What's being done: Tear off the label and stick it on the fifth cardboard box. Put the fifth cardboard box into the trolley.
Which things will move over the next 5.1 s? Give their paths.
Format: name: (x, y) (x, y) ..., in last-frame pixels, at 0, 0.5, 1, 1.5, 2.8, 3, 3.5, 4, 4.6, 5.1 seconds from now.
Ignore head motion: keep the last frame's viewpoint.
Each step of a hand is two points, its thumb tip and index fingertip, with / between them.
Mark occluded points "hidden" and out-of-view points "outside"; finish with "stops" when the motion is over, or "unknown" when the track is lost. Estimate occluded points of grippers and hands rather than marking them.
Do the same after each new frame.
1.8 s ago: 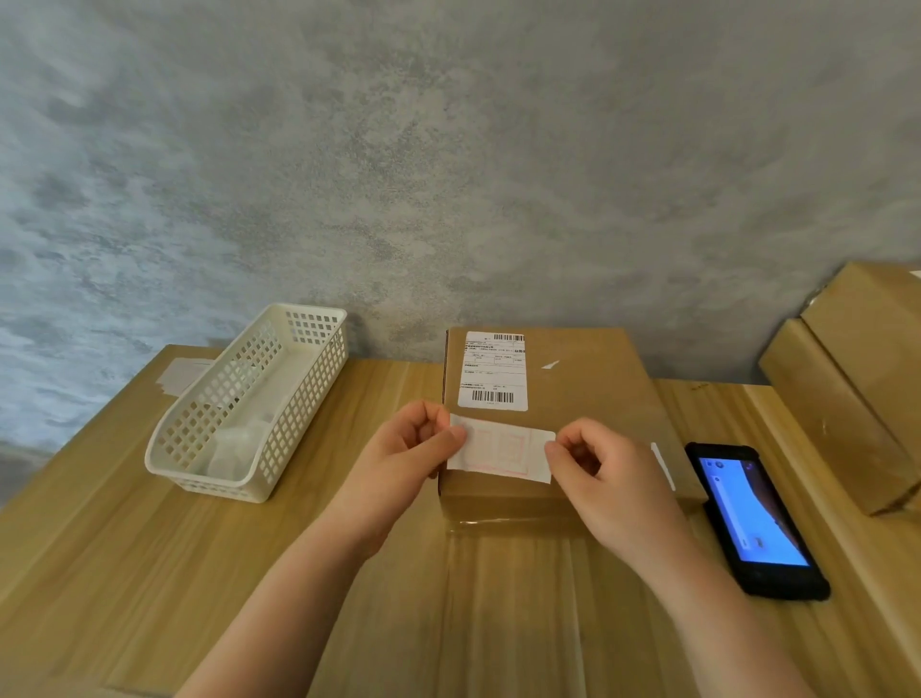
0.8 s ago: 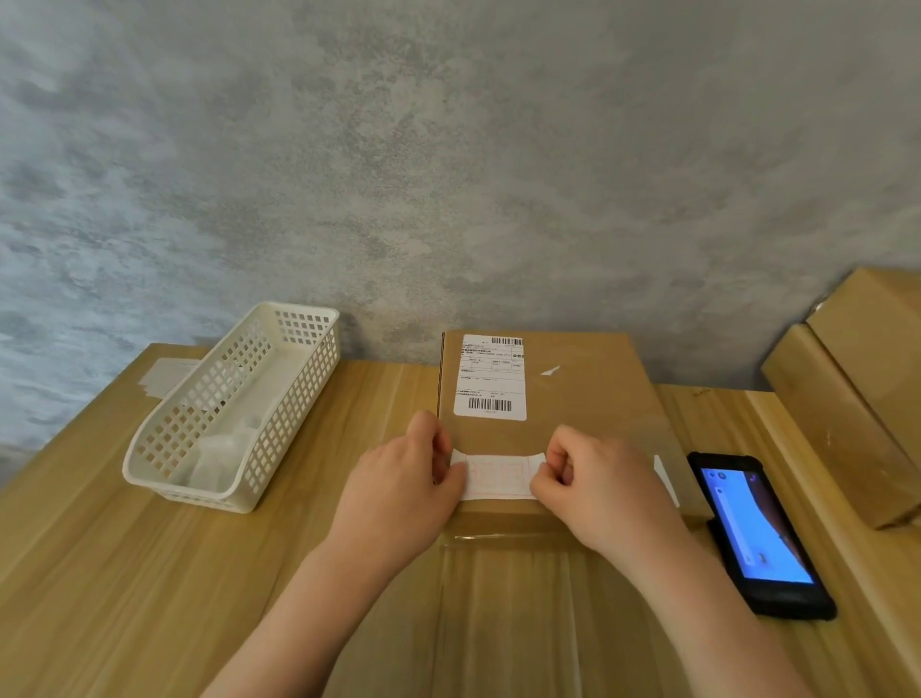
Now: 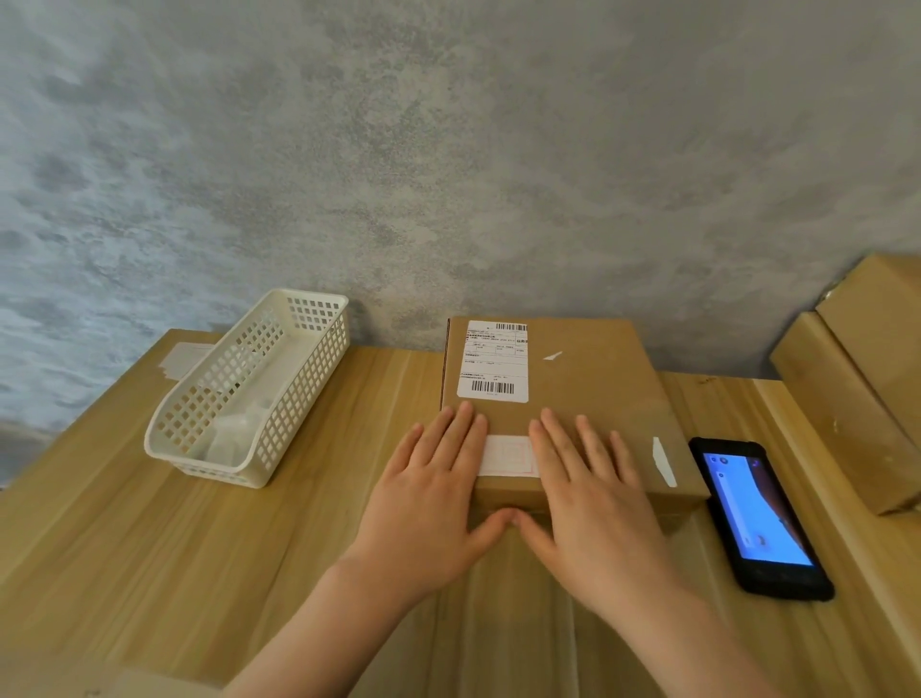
white sticker label with red print: (504, 456) (498, 456) (498, 456) (430, 493) outside outside outside outside outside outside
square cardboard box with corner shipping label: (561, 409) (561, 409) (556, 416) (511, 406) outside outside outside outside outside outside
left hand: (517, 502)/(478, 420) (430, 425)/(422, 405) (435, 423)/(467, 424) (368, 423)/(385, 406) outside outside outside outside outside outside
right hand: (510, 506)/(544, 435) (673, 433)/(685, 410) (689, 426)/(650, 438) (638, 426)/(613, 439) outside outside outside outside outside outside

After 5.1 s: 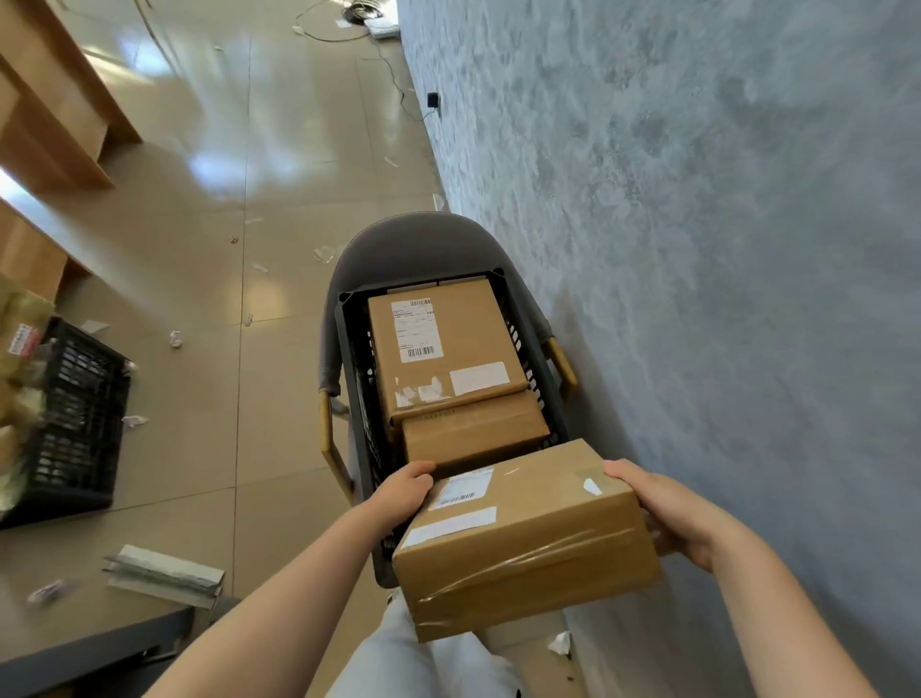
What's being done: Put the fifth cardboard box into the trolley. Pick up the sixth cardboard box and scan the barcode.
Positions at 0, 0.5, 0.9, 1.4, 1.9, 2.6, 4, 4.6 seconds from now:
white sticker label with red print: (449, 527) (425, 493) hidden hidden hidden hidden hidden hidden
square cardboard box with corner shipping label: (521, 537) (487, 518) (486, 511) (491, 508) (503, 496) (503, 529) hidden hidden
left hand: (427, 476)/(433, 463) (417, 469)/(429, 484) (442, 528)/(452, 484) (454, 546)/(462, 488) (455, 520)/(461, 472) (489, 594)/(525, 557) unknown
right hand: (604, 458)/(590, 501) (552, 455)/(554, 489) (544, 446)/(546, 462) (522, 512)/(536, 471) (541, 508)/(553, 470) outside/(656, 692) unknown

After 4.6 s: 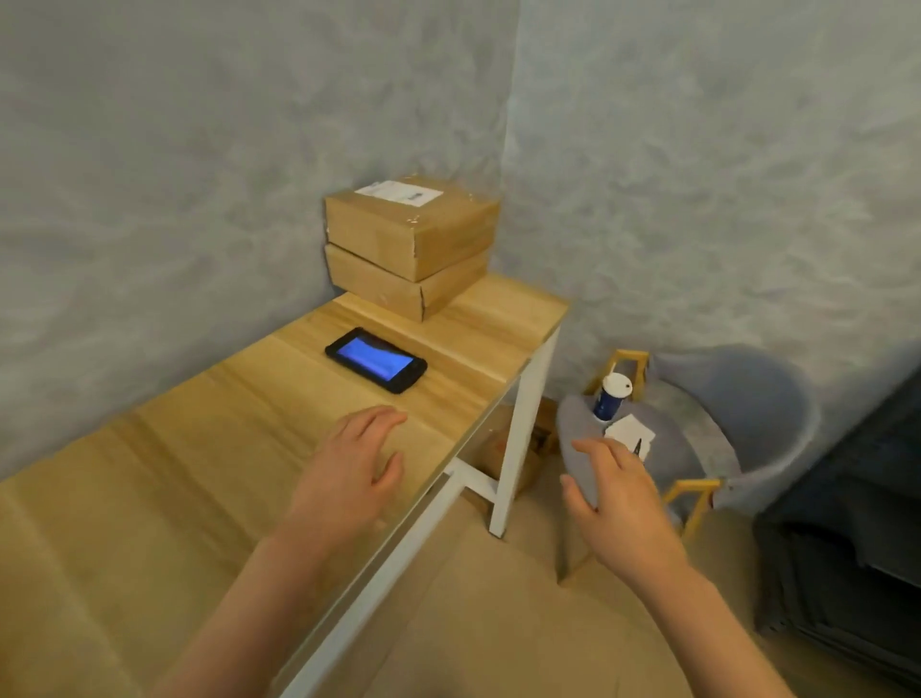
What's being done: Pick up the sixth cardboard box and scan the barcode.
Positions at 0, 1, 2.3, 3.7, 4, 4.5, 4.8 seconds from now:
taped cardboard box with slanted shipping label: (412, 224) (427, 217) (208, 388) (214, 405) stops
black handheld barcode scanner: (376, 360) (376, 360) (376, 360) (363, 330) (318, 319) (300, 347) (307, 344)
left hand: (399, 452)/(404, 414) (409, 234)/(386, 220) (131, 481)/(112, 453) (129, 510)/(113, 484) stops
right hand: (564, 474)/(572, 440) (502, 207)/(506, 201) (312, 362)/(316, 342) (354, 357)/(362, 311) (308, 341)/(316, 324) (292, 379)/(323, 340) (299, 377)/(326, 342)

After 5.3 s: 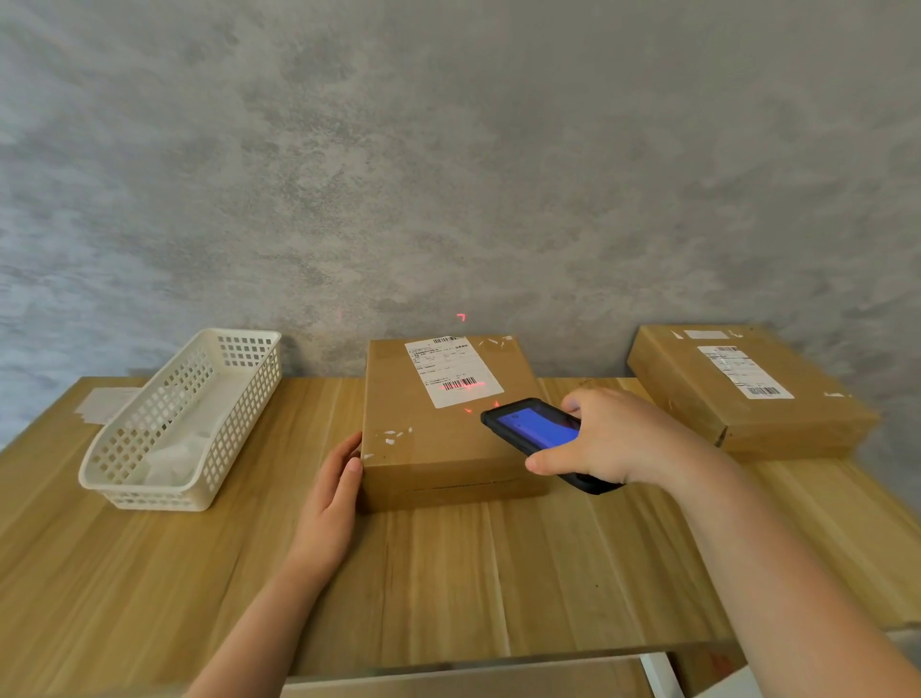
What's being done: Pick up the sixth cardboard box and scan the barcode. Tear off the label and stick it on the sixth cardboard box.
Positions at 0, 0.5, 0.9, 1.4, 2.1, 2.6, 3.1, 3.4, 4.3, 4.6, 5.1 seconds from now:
black handheld barcode scanner: (548, 439) (560, 426) (599, 458) (600, 474) (611, 479) stops
white sticker label with red print: hidden hidden hidden hidden hidden hidden (109, 410) (101, 408) (260, 422) (353, 429) (418, 421)
left hand: (357, 459)/(364, 433) (355, 460)/(364, 434) (354, 460)/(364, 432) (351, 458)/(364, 431) (214, 467)/(240, 445) (88, 441)/(104, 418) (131, 434)/(134, 424) (108, 431)/(111, 431) (230, 422)/(250, 414) (299, 440)/(317, 401) (356, 435)/(368, 436)
right hand: (522, 464)/(569, 440) (533, 442)/(574, 428) (573, 474)/(618, 450) (575, 485)/(619, 456) (364, 418)/(367, 389) (251, 467)/(269, 431) (257, 467)/(269, 436) (258, 466)/(269, 435) (286, 425)/(278, 429) (378, 444)/(369, 426) (444, 430)/(433, 413)

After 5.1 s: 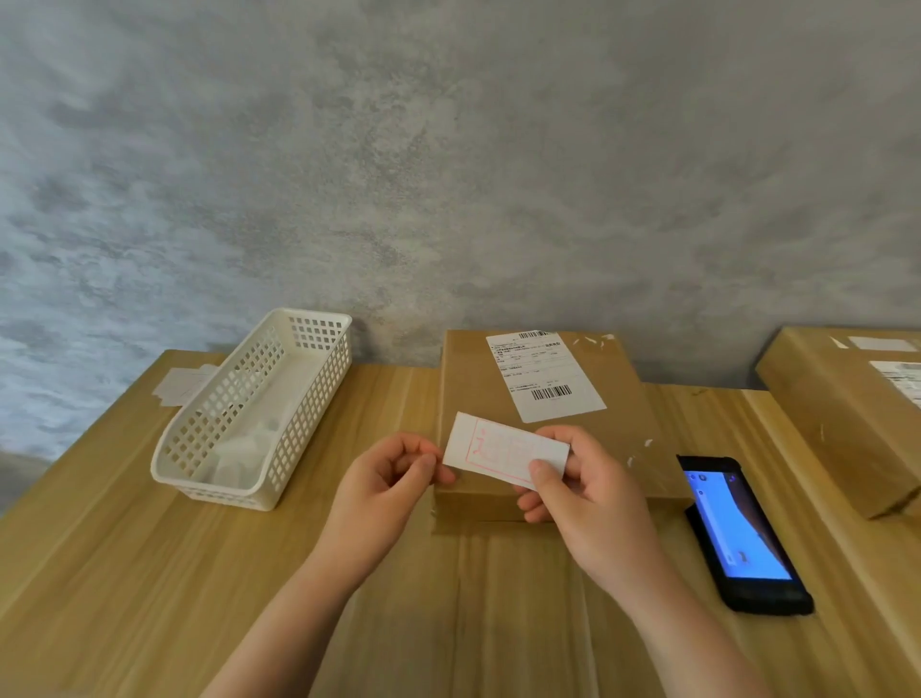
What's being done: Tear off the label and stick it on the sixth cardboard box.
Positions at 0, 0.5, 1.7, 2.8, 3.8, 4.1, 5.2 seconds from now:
white sticker label with red print: (505, 450) (517, 447) (483, 431) stops
left hand: (430, 456)/(443, 459) (447, 465)/(459, 468) (467, 453)/(477, 458) (467, 461)/(472, 465) (468, 462)/(473, 465) (471, 463)/(473, 468) (471, 469)/(477, 471)
right hand: (536, 463)/(525, 445) (543, 456)/(534, 436) (482, 458)/(481, 452) (479, 460)/(473, 450) (479, 462)/(473, 452) (483, 459)/(475, 453) (483, 455)/(476, 451)

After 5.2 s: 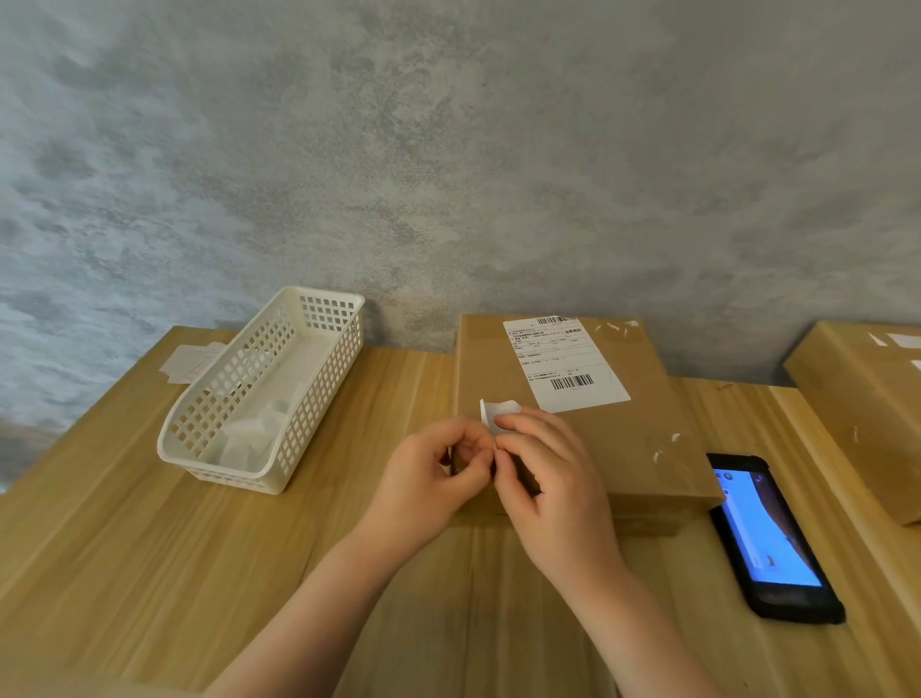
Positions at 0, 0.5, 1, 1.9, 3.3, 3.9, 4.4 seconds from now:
white sticker label with red print: (499, 417) (501, 413) (501, 413) (491, 382) (477, 394) (484, 381) (471, 388)
left hand: (490, 459)/(496, 462) (490, 454)/(503, 458) (488, 457)/(499, 461) (494, 437)/(496, 434) (486, 418)/(492, 416) (490, 428)/(496, 425) (489, 425)/(496, 426)
right hand: (503, 446)/(494, 441) (508, 444)/(496, 428) (510, 444)/(495, 434) (513, 430)/(507, 421) (509, 409)/(507, 410) stops

